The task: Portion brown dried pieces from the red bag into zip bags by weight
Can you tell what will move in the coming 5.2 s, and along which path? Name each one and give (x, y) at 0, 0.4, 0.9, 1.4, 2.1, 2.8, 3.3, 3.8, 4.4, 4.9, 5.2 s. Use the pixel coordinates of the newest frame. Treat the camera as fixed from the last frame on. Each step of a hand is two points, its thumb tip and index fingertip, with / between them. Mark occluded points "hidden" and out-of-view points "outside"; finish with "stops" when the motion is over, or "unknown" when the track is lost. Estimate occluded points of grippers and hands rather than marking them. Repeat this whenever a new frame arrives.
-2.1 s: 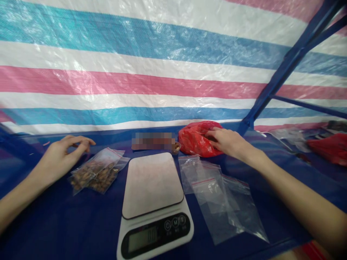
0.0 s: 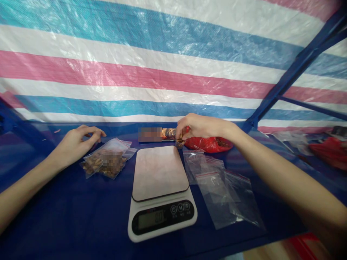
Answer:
left hand: (102, 134)/(104, 138) (102, 133)/(103, 139) (103, 134)/(104, 138) (103, 134)/(104, 138) (104, 135)/(103, 141) (104, 135)/(101, 141) (103, 134)/(101, 141) (103, 135)/(106, 137) (105, 135)/(108, 137) (96, 133)/(96, 138) (101, 134)/(103, 136)
right hand: (183, 138)/(178, 143) (186, 133)/(179, 136) (214, 136)/(212, 136) (184, 145)/(173, 138) (184, 152)/(175, 138) (192, 140)/(182, 136) (189, 143)/(180, 141) (180, 141)/(176, 136) (185, 137)/(181, 135) (184, 137)/(183, 138) (187, 136)/(182, 138)

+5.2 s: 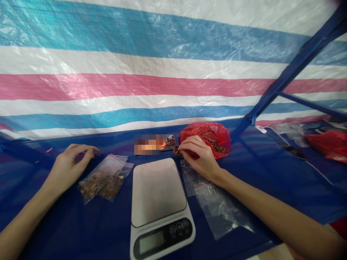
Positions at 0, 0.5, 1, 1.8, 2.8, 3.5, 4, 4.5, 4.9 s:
small clear plastic cup: (177, 151) (177, 151) (177, 151) (177, 151) (177, 151) (177, 151) (179, 150) (163, 178) (162, 179)
portion of brown dried pieces: (176, 149) (176, 149) (176, 149) (176, 149) (176, 149) (176, 149) (178, 148) (162, 174) (161, 175)
left hand: (95, 152)/(98, 152) (89, 150)/(94, 151) (90, 151)/(95, 151) (92, 154)/(80, 164) (83, 161)/(75, 164) (84, 160)/(75, 164) unknown
right hand: (183, 149)/(178, 152) (180, 152)/(177, 135) (190, 160)/(183, 143) (180, 160)/(179, 134) (206, 248)/(201, 254) (198, 189)/(193, 190) (178, 155)/(170, 134) (160, 185)/(145, 159) (188, 140)/(182, 139)

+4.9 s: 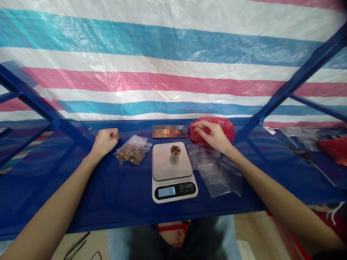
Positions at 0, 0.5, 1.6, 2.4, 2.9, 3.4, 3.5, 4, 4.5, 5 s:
small clear zip bag: (208, 166) (208, 166) (209, 159) (168, 112) (172, 115) (165, 113) (165, 114) (161, 116) (156, 118) (151, 142)
left hand: (117, 139)/(110, 138) (116, 140)/(111, 137) (113, 134)/(106, 134) (180, 106)/(176, 110) (176, 114)/(179, 115) (168, 114)/(174, 116) (168, 115)/(173, 117) (170, 120)/(172, 120) (158, 119)/(162, 119) (157, 138)/(157, 139)
right hand: (197, 128)/(192, 127) (194, 137)/(189, 139) (208, 161)/(210, 161) (175, 102)/(180, 104) (176, 110)/(175, 112) (176, 118)/(166, 119) (176, 118)/(166, 118) (172, 125)/(167, 127) (185, 111)/(176, 112) (174, 161)/(174, 145)

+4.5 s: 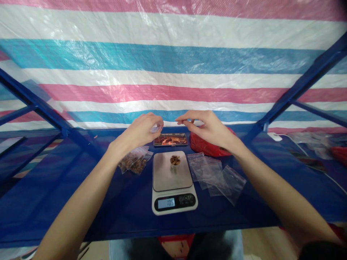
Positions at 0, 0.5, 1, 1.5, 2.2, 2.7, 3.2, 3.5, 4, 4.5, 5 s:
small clear plastic cup: (175, 163) (175, 163) (171, 154) (163, 149) (152, 148) (159, 133) (188, 143) (188, 149) hidden hidden hidden
small clear zip bag: (157, 129) (152, 152) (154, 153) (155, 151) (150, 150) (148, 147) (151, 152) (148, 150) (169, 160) (176, 163) (181, 164)
portion of brown dried pieces: (175, 160) (175, 161) (171, 153) (161, 149) hidden hidden (153, 156) (149, 156) (170, 166) (176, 169) (182, 170)
left hand: (159, 130)/(162, 130) (157, 148)/(158, 149) (158, 150)/(160, 150) (156, 150)/(159, 148) (156, 152)/(157, 147) (160, 146)/(158, 144) (160, 142)/(151, 142) (149, 134)/(146, 142) (175, 145)/(169, 148) (170, 147)/(169, 154) (175, 153)/(173, 157)
right hand: (183, 124)/(174, 125) (174, 171)/(174, 156) (170, 161)/(168, 150) (162, 155)/(163, 147) (156, 149)/(148, 146) (159, 139)/(155, 127) (186, 145)/(190, 147) (185, 150)/(190, 152) (174, 146)/(176, 156) (184, 147)/(184, 156) (182, 149)/(182, 154)

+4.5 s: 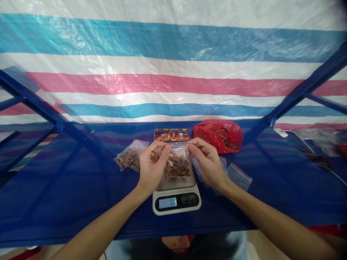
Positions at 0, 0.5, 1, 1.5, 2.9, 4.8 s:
small clear zip bag: (178, 161) (183, 162) (180, 169) (176, 159) (146, 146) (146, 146)
portion of brown dried pieces: (178, 168) (185, 169) (181, 176) (176, 164) (151, 149) (151, 149)
left hand: (172, 144)/(171, 151) (177, 150)/(175, 154) (181, 159)/(179, 164) (176, 153)/(176, 156) (134, 132)/(133, 134) unknown
right hand: (187, 144)/(188, 153) (186, 146)/(185, 152) (180, 157)/(182, 165) (184, 152)/(181, 157) (228, 113)/(224, 118) (210, 139)/(202, 135)

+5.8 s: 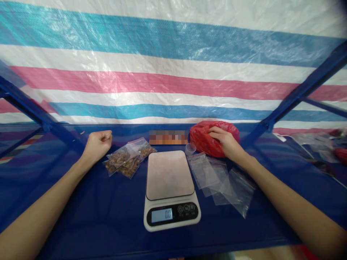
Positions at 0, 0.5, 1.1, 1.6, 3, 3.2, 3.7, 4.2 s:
left hand: (110, 141)/(102, 142) (110, 144)/(103, 144) (110, 144)/(103, 145) (109, 145)/(102, 147) (110, 146)/(104, 147) (110, 146)/(106, 148) (111, 144)/(107, 148) (113, 143)/(109, 149)
right hand: (210, 139)/(204, 140) (208, 144)/(200, 134) (213, 141)/(203, 136) (212, 139)/(204, 139) (213, 139)/(203, 139) (216, 135)/(210, 140) (194, 139)/(193, 142) (193, 142)/(189, 144)

